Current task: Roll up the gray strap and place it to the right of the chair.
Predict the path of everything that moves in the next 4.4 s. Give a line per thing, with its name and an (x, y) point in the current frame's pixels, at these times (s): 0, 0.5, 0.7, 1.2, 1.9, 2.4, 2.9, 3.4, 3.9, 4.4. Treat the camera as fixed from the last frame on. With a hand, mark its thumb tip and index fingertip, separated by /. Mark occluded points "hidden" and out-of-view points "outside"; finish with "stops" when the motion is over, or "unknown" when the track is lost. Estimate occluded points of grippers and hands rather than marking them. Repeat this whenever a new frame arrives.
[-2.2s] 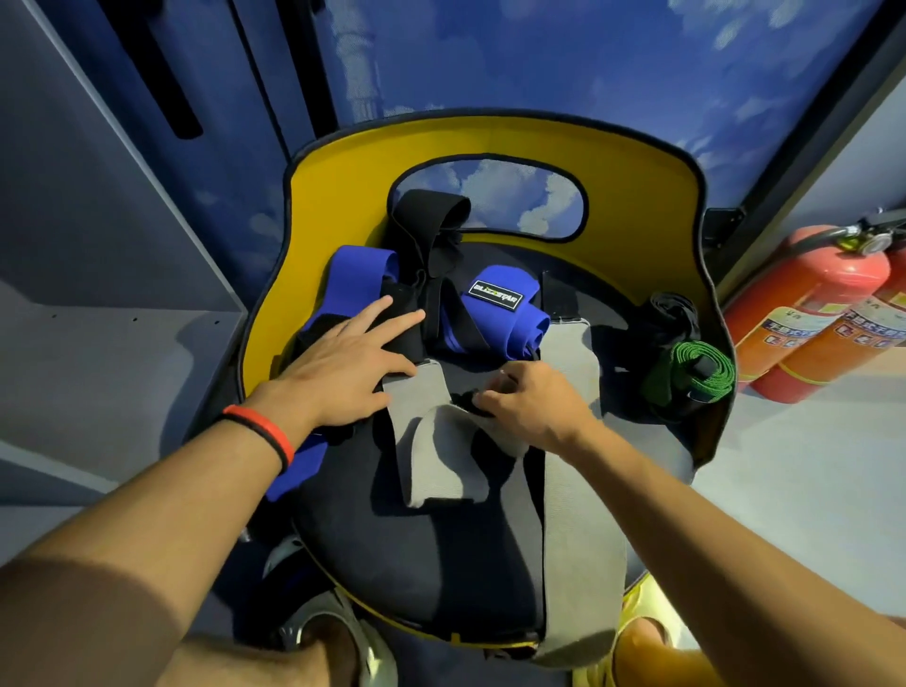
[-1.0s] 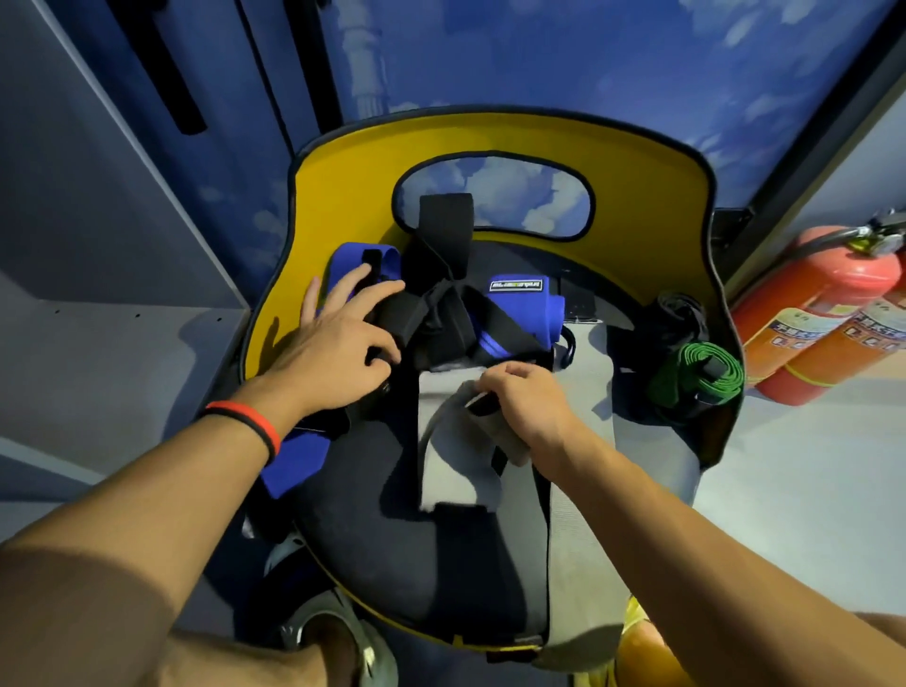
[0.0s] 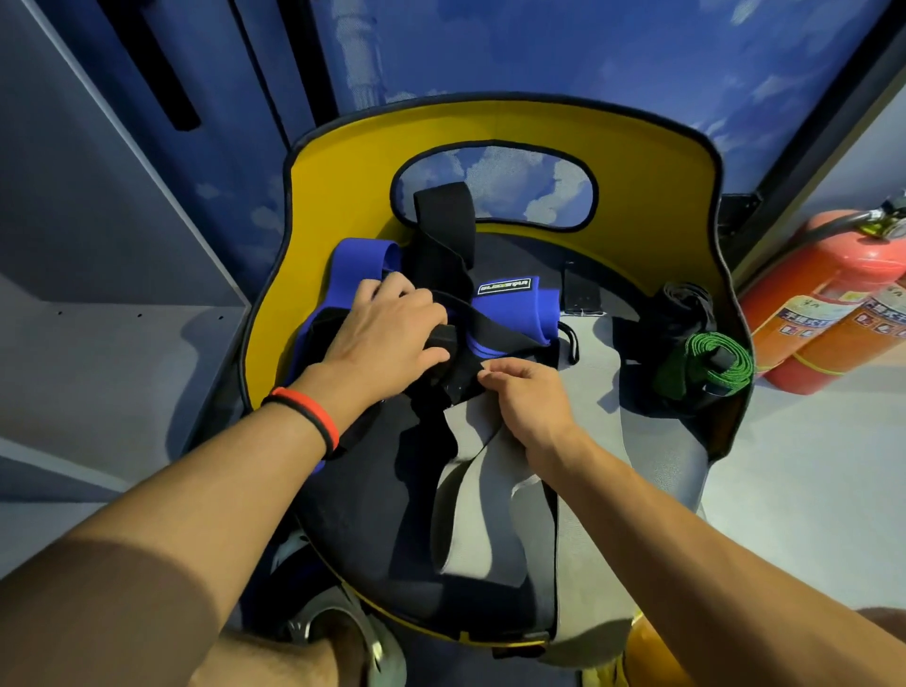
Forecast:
gray strap with black velcro tab: (478, 503) (477, 480) (481, 453) (470, 452) (457, 447) (490, 497) (605, 517) (636, 505) (626, 502) (628, 505)
gray strap with black velcro tab: (587, 567) (587, 567) (587, 567) (587, 567) (587, 567) (587, 567) (595, 494) (600, 449) (588, 403) (577, 424)
black strap bundle: (442, 337) (381, 293) (324, 318) (393, 323) (354, 342) stops
coiled blue wrist wrap: (512, 314) (513, 262) (525, 274) stops
left hand: (450, 345)/(443, 316) (360, 286)/(344, 275) (320, 294)/(305, 277) (386, 282)/(380, 264) (479, 339)/(492, 322) (503, 318)/(520, 310) (514, 262)/(560, 299) (567, 363)/(575, 351) (578, 355)/(579, 345) (572, 395)/(581, 333)
right hand: (481, 376)/(473, 376) (499, 348)/(487, 340) (530, 341)/(517, 341) (520, 339)/(512, 334) (503, 366)/(496, 381) (544, 360)/(563, 371) (629, 330)/(589, 326) (665, 318)/(633, 339) (638, 350)/(610, 366) (620, 362)/(623, 366)

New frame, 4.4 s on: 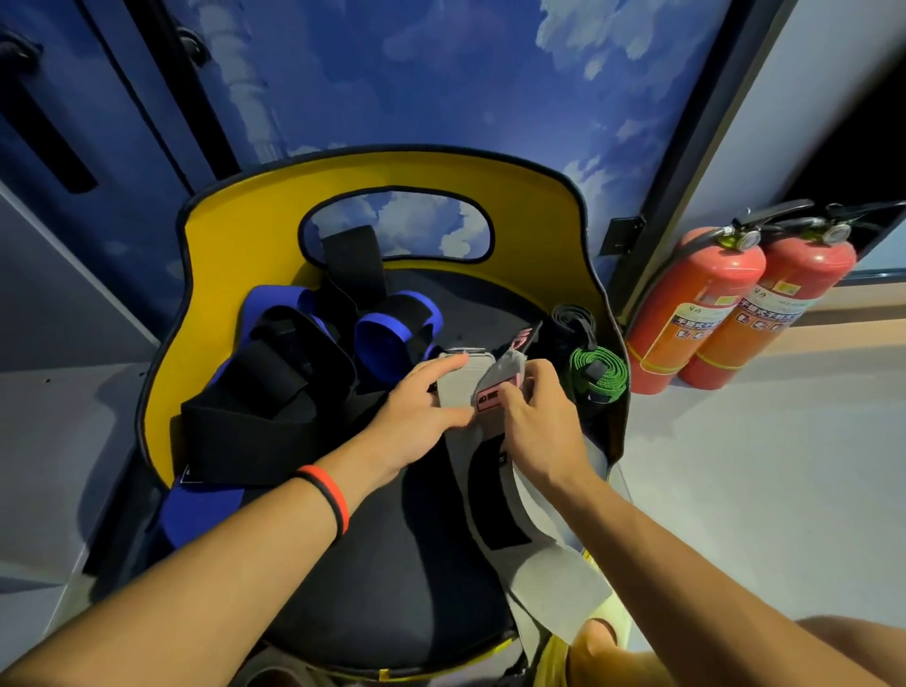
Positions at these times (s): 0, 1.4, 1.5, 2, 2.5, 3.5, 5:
gray strap with black velcro tab: (524, 517) (517, 537) (518, 536) (515, 542) (506, 515) (511, 509) (499, 494)
gray strap with black velcro tab: (464, 446) (447, 470) (444, 469) (448, 485) (443, 475) (451, 468) (448, 454)
coiled blue wrist wrap: (396, 333) (368, 298) (367, 293) (373, 295) (371, 282) (406, 340) (332, 302)
left hand: (470, 418)/(474, 359) (417, 341)/(415, 303) (423, 346)/(409, 305) (417, 330)/(410, 305) (415, 329)/(404, 304) (403, 343)/(402, 340) (433, 320)/(436, 334)
right hand: (506, 383)/(510, 386) (423, 396)/(467, 325) (418, 398)/(460, 313) (410, 405)/(458, 320) (460, 361)/(456, 360) (472, 352)/(453, 360) (466, 323)/(460, 320)

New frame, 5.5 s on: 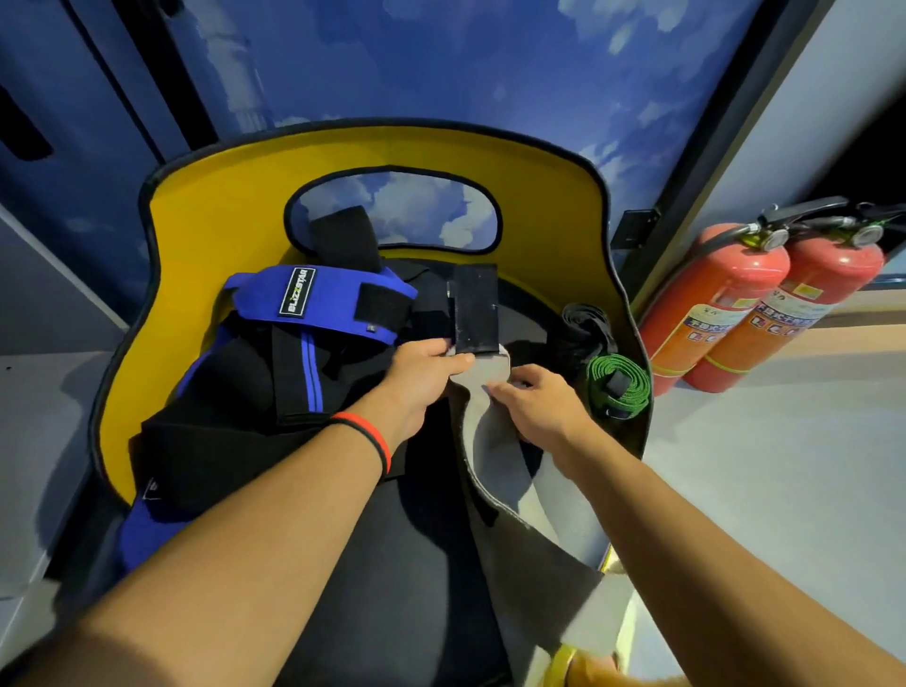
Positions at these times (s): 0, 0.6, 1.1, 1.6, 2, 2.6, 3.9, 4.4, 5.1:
gray strap with black velcro tab: (531, 517) (523, 488) (484, 414) (466, 396) (478, 396) (477, 382) (484, 543) (472, 561) (465, 553)
gray strap with black velcro tab: (503, 567) (516, 586) (519, 628) hidden hidden hidden (421, 597) (417, 611) (428, 574)
black strap bundle: (241, 404) (241, 404) (241, 404) (241, 404) (241, 404) (241, 404) (264, 370) (298, 368) (296, 359)
left hand: (469, 364)/(474, 354) (464, 332)/(444, 313) (460, 327)/(447, 311) (461, 329)/(444, 313) (459, 324)/(446, 316) (462, 300)/(449, 296) (378, 342)/(403, 334) (334, 344)/(351, 336) (288, 277)/(263, 246)
right hand: (489, 375)/(500, 374) (467, 390)/(499, 432) (462, 484)/(462, 446) (431, 478)/(472, 425) (439, 449)/(498, 412) (458, 444)/(496, 386) (504, 410)/(490, 435) (480, 420)/(478, 422) (437, 412)/(479, 378)

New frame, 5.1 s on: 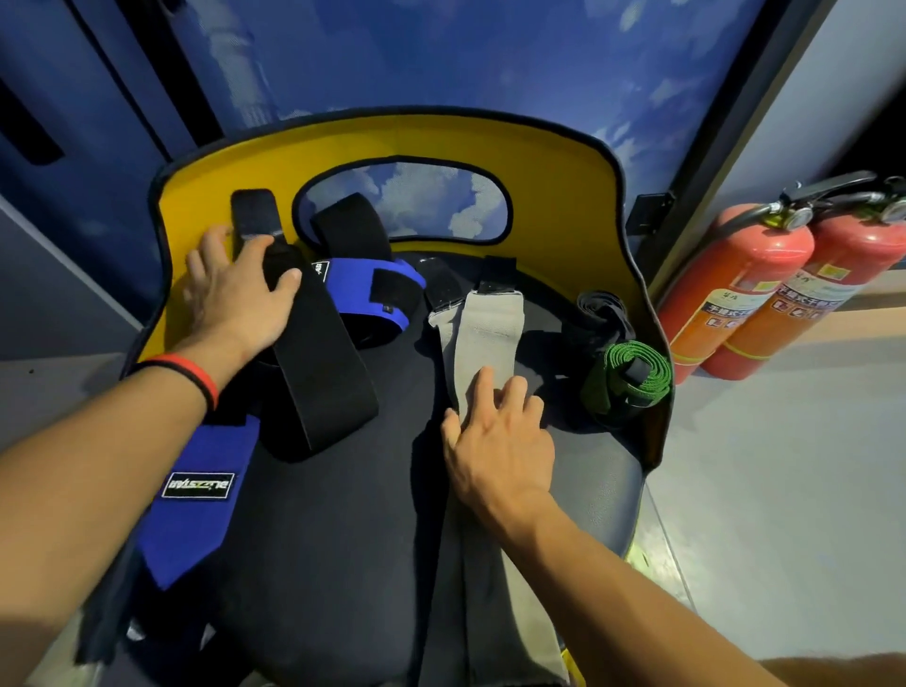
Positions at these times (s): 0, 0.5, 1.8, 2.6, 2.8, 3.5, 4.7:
gray strap with black velcro tab: (484, 545) (493, 540) (487, 488) (497, 486) (500, 485) (486, 480) (480, 482)
gray strap with black velcro tab: (447, 567) (472, 561) (454, 580) (461, 551) (461, 550) (441, 531) (436, 589)
left hand: (298, 271)/(272, 241) (480, 343)/(448, 328) (449, 319)/(458, 329) (448, 324)/(444, 320) (451, 332)/(441, 323) (458, 321)/(459, 307) (444, 422)/(447, 381)
right hand: (452, 404)/(493, 368) (446, 432)/(490, 416) (493, 337)/(486, 305) (491, 322)/(486, 303) (492, 322)/(484, 311) (473, 358)/(482, 347) (500, 493)/(508, 484)

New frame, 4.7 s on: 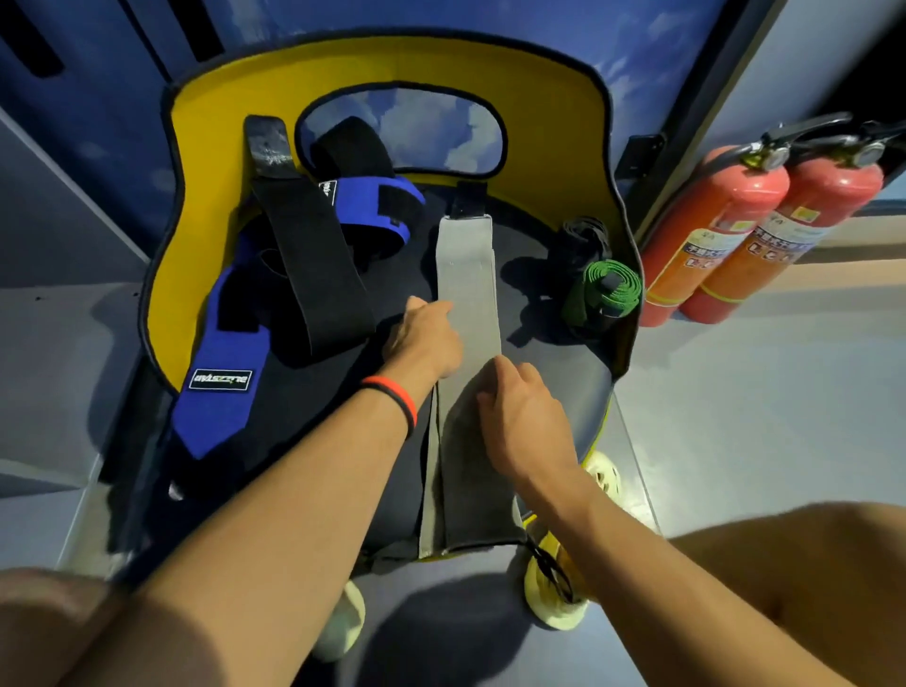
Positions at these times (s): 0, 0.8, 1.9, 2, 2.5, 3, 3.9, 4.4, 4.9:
left hand: (439, 333)/(442, 298) (431, 429)/(430, 380) (436, 541)/(438, 525) (437, 538)/(442, 517) (438, 518)/(439, 506) (439, 502)/(443, 505) (440, 480)/(432, 479) (440, 442)/(430, 456) (444, 486)/(433, 457)
right hand: (487, 386)/(494, 382) (475, 435)/(494, 387) (468, 550)/(471, 535) (467, 549)/(469, 532) (471, 536)/(468, 505) (495, 538)/(477, 517) (485, 485)/(478, 469) (477, 496)/(483, 464) (478, 484)/(478, 472)

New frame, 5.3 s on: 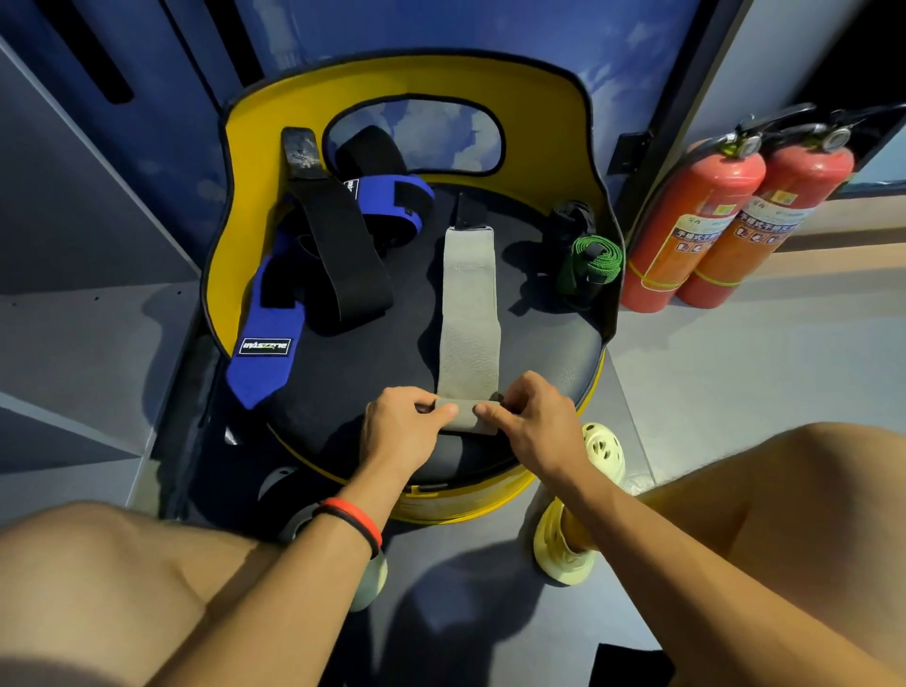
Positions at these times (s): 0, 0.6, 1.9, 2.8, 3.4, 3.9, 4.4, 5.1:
gray strap with black velcro tab: (469, 334) (470, 328) (465, 349) (464, 351) (475, 354) (465, 372) (469, 370) (462, 355)
left hand: (449, 402)/(439, 399) (449, 379)/(437, 389) (459, 385)/(440, 420) (442, 386)/(437, 381) (458, 385)/(448, 370) (464, 392)/(440, 407) (451, 302)/(446, 352) (446, 312)/(444, 307)
right hand: (479, 400)/(509, 408) (485, 424)/(482, 390) (486, 377)/(504, 384) (484, 406)/(474, 380) (483, 376)/(494, 378) (475, 417)/(484, 389) (485, 431)/(475, 376) (474, 407)/(472, 370)

